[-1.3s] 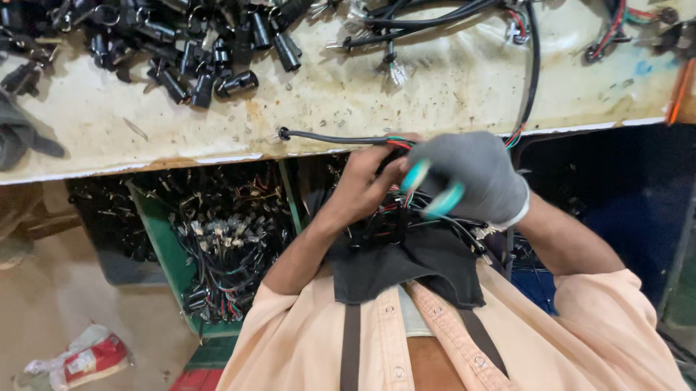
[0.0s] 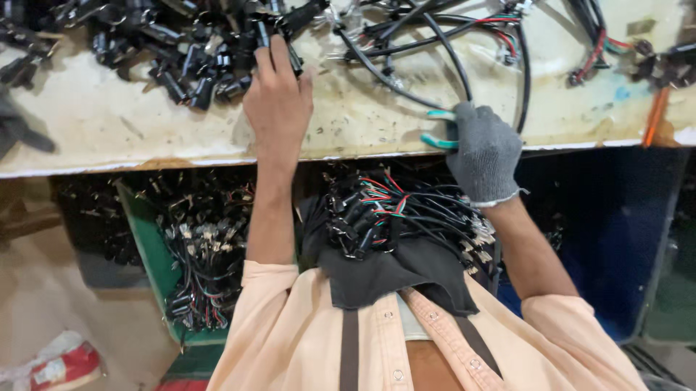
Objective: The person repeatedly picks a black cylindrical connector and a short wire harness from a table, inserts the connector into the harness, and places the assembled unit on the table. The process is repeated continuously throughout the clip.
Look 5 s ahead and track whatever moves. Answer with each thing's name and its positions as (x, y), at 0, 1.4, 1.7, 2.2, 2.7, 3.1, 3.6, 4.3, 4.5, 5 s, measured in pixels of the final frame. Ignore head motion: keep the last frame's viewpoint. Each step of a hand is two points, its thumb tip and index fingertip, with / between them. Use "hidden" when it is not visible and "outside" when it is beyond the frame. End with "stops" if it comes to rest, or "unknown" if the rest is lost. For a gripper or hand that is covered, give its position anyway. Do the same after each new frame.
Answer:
teal-handled pliers: (444, 130) (427, 203) (414, 219) (456, 198) (620, 212) (483, 126) (453, 130) (457, 143) (474, 133) (451, 187)
black cylindrical connector: (291, 58) (392, 177) (395, 173) (401, 172) (401, 195) hidden hidden hidden hidden hidden
short black wire harness: (383, 78) (380, 97) (381, 91) (353, 120) (345, 147) (414, 184) hidden hidden hidden hidden
black cylindrical connector: hidden hidden hidden hidden hidden hidden (308, 14) (390, 153) (397, 160) (400, 172)
short black wire harness: (448, 49) (448, 49) (448, 49) (448, 49) (448, 49) (448, 49) (449, 51) (445, 58) (441, 56) (413, 88)
left hand: (310, 74)/(278, 36) (400, 178)/(405, 161) (401, 173)/(412, 163) (405, 176)/(415, 167) (383, 199)/(404, 186) (390, 226)/(412, 177) (309, 23)/outside (394, 164)/(405, 138) (398, 170)/(413, 149) (406, 178)/(409, 157)
right hand: (456, 126)/(461, 115) (415, 192)/(414, 179) (413, 203)/(417, 190) (421, 180)/(430, 172) (483, 191)/(499, 177) (450, 131)/(458, 112) (462, 122)/(476, 117) (459, 152)/(467, 134) (464, 135)/(467, 123) (427, 179)/(426, 169)

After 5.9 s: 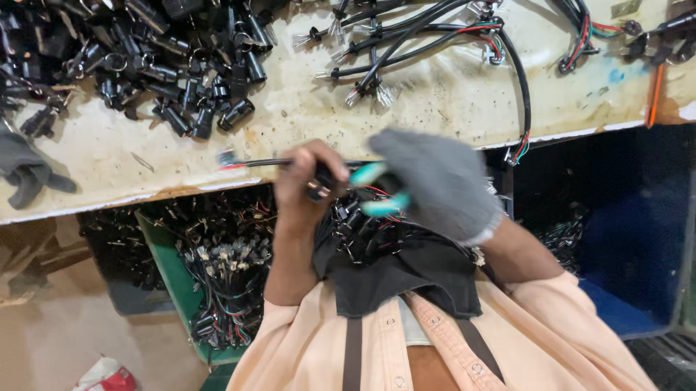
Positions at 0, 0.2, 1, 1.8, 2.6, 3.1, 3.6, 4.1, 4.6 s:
teal-handled pliers: (378, 190) (412, 166) outside (486, 12) (477, 150) (561, 177) (468, 45) (434, 137) (431, 129)
black cylindrical connector: (321, 182) (335, 167) (326, 155) (324, 146) (362, 167) (372, 189) (368, 217) hidden hidden
short black wire harness: (285, 163) (351, 109) hidden hidden hidden hidden hidden hidden hidden
short black wire harness: hidden hidden hidden hidden (357, 90) (335, 139) (437, 231) hidden hidden
black cylindrical connector: (236, 114) (236, 114) (236, 114) (236, 114) (236, 114) (236, 114) (236, 114) (247, 109) (361, 166)
left hand: (304, 151)/(338, 161) (322, 150)/(340, 125) (337, 158)/(335, 136) (338, 140)/(333, 127) (360, 170)/(377, 156) (383, 197)/(385, 175) (383, 235)/(391, 201) (260, 113)/(233, 98) (372, 178)/(382, 148)
right hand: (387, 185)/(387, 150) (392, 154)/(389, 131) outside (490, 19)/(487, 1) (420, 145)/(427, 138) (462, 167)/(457, 183) (479, 52)/(473, 33) (432, 131)/(441, 121) (426, 130)/(434, 97)

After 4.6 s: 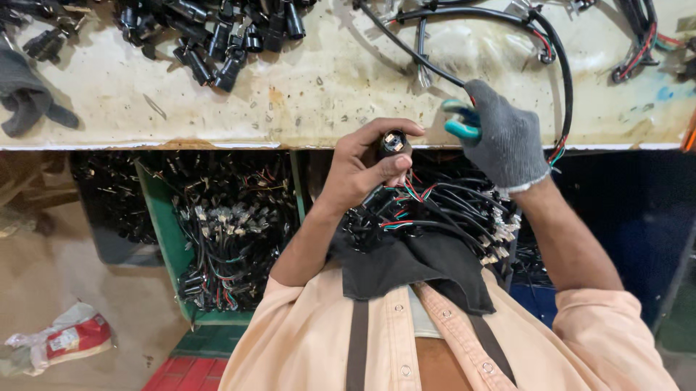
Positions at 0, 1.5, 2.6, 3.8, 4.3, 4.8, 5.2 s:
teal-handled pliers: (462, 119) (498, 71) (458, 180) (527, 102) (560, 104) (456, 142) (429, 213)
black cylindrical connector: (394, 146) (369, 197) hidden hidden hidden hidden hidden
short black wire harness: (413, 54) (441, 210) hidden hidden hidden hidden hidden
short black wire harness: (478, 13) (463, 18) (366, 125) hidden hidden hidden hidden
short black wire harness: (567, 87) (567, 87) (567, 87) (541, 45) hidden hidden hidden
black cylindrical connector: hidden hidden hidden hidden (310, 74) (419, 150) (411, 164)
short black wire harness: hidden hidden hidden hidden (445, 73) (422, 75) (376, 112)
left hand: (402, 160)/(415, 130) (370, 178)/(373, 154) (425, 176)/(426, 149) (308, 50)/(323, 11) (307, 82)/(308, 59) (405, 151)/(421, 133) (421, 167)/(433, 156)
right hand: (456, 120)/(472, 86) (494, 74)/(525, 66) (437, 170)/(437, 159) (540, 91)/(552, 90) (536, 98)/(549, 79) (474, 142)/(480, 123) (444, 181)/(434, 168)

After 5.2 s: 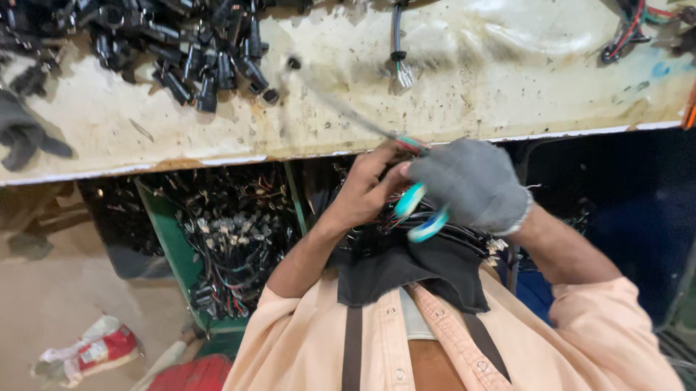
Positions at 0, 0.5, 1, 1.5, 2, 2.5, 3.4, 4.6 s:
teal-handled pliers: (421, 213) (568, 166) outside (490, 78) (441, 124) (468, 88) (564, 149) (526, 40)
black cylindrical connector: (398, 165) (406, 178) (377, 207) hidden hidden hidden hidden hidden
short black wire harness: (357, 115) (361, 150) (446, 219) hidden hidden hidden hidden hidden
black cylindrical connector: hidden hidden hidden outside (358, 145) (387, 153) (395, 189) hidden
short black wire harness: hidden hidden hidden (431, 33) (384, 64) (388, 57) (349, 137) hidden
left hand: (407, 167)/(420, 154) (417, 185)/(425, 159) (384, 232)/(396, 204) (308, 12)/outside (366, 141)/(373, 144) (386, 162)/(400, 142) (403, 191)/(413, 172) (352, 119)/(342, 102)
right hand: (434, 179)/(422, 167) (495, 164)/(502, 158) outside (485, 68)/(492, 49) (449, 122)/(452, 107) (460, 93)/(457, 65) (489, 162)/(487, 154) (520, 16)/(536, 0)

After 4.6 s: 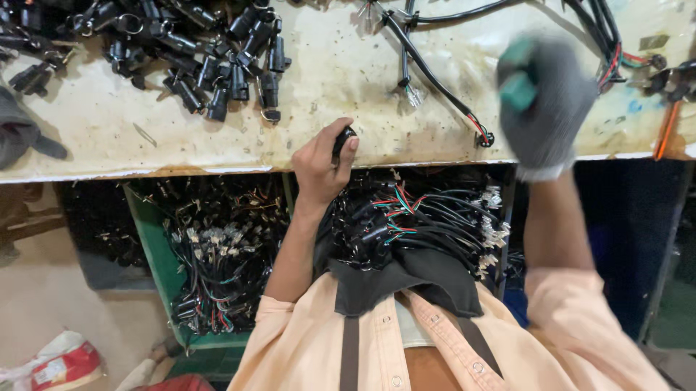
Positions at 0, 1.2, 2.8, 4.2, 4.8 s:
teal-handled pliers: (518, 76) (400, 220) hidden (440, 155) (441, 152)
short black wire harness: (430, 76) (394, 97) hidden hidden hidden
black cylindrical connector: (344, 141) (393, 170) hidden hidden hidden
short black wire harness: hidden hidden hidden (386, 71) (396, 88)
left hand: (355, 136)/(346, 120) (405, 168)/(411, 163) (301, 147)/(285, 109) (328, 123)/(307, 103) (363, 93)/(337, 72)
right hand: (513, 55)/(528, 42) (411, 194)/(406, 179) outside (462, 141)/(460, 121) (448, 148)/(454, 138)

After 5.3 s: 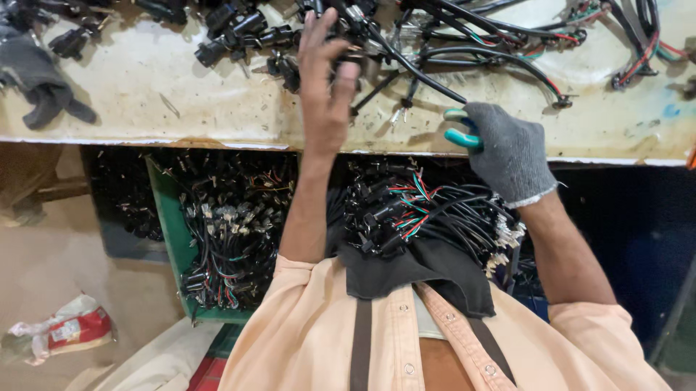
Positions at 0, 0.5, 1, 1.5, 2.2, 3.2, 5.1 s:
teal-handled pliers: (462, 128) (424, 230) (598, 198) (487, 77) (460, 114) (467, 167) (457, 87)
short black wire harness: (419, 74) (401, 108) (393, 120) (457, 208) hidden hidden hidden
black cylindrical connector: (346, 63) (413, 172) (418, 190) (398, 211) hidden hidden hidden
black cylindrical connector: hidden hidden hidden hidden (321, 98) (415, 157) hidden
left hand: (357, 63)/(355, 44) (422, 178)/(433, 162) (426, 198)/(432, 174) (411, 229)/(420, 204) (330, 106)/(304, 89) (436, 166)/(441, 143) (244, 11)/outside
right hand: (474, 141)/(472, 110) (449, 199)/(439, 185) (513, 185)/(517, 168) (496, 69)/(504, 61) (468, 119)/(477, 99) (442, 151)/(440, 147) (464, 94)/(465, 64)

